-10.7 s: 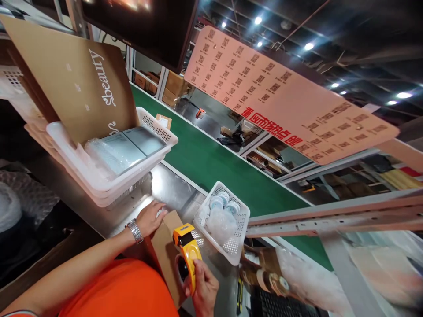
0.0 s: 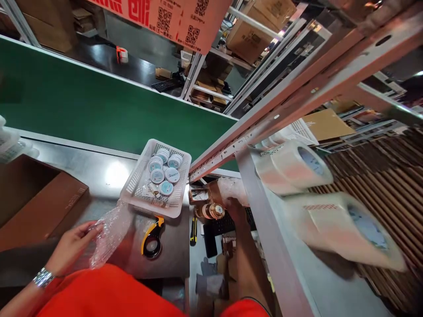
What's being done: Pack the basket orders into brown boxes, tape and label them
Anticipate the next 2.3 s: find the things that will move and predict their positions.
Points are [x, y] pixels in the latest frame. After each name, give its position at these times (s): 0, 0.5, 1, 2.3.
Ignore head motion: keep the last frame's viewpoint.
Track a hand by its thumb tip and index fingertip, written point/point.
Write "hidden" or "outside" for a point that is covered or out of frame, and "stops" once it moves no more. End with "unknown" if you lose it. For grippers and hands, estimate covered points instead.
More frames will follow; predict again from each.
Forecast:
bubble wrap pouch: hidden [102, 249] [95, 255] [74, 241]

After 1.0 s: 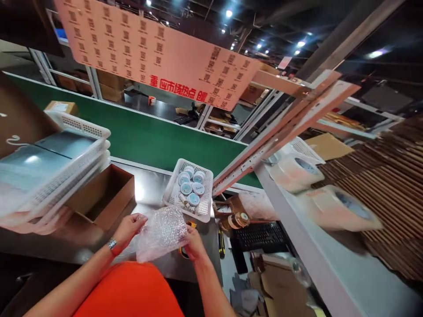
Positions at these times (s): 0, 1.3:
bubble wrap pouch: [162, 232] [142, 225]
left hand: [149, 217]/[144, 222] [137, 216]/[137, 220]
right hand: [178, 228]/[177, 231] [189, 204]/[190, 199]

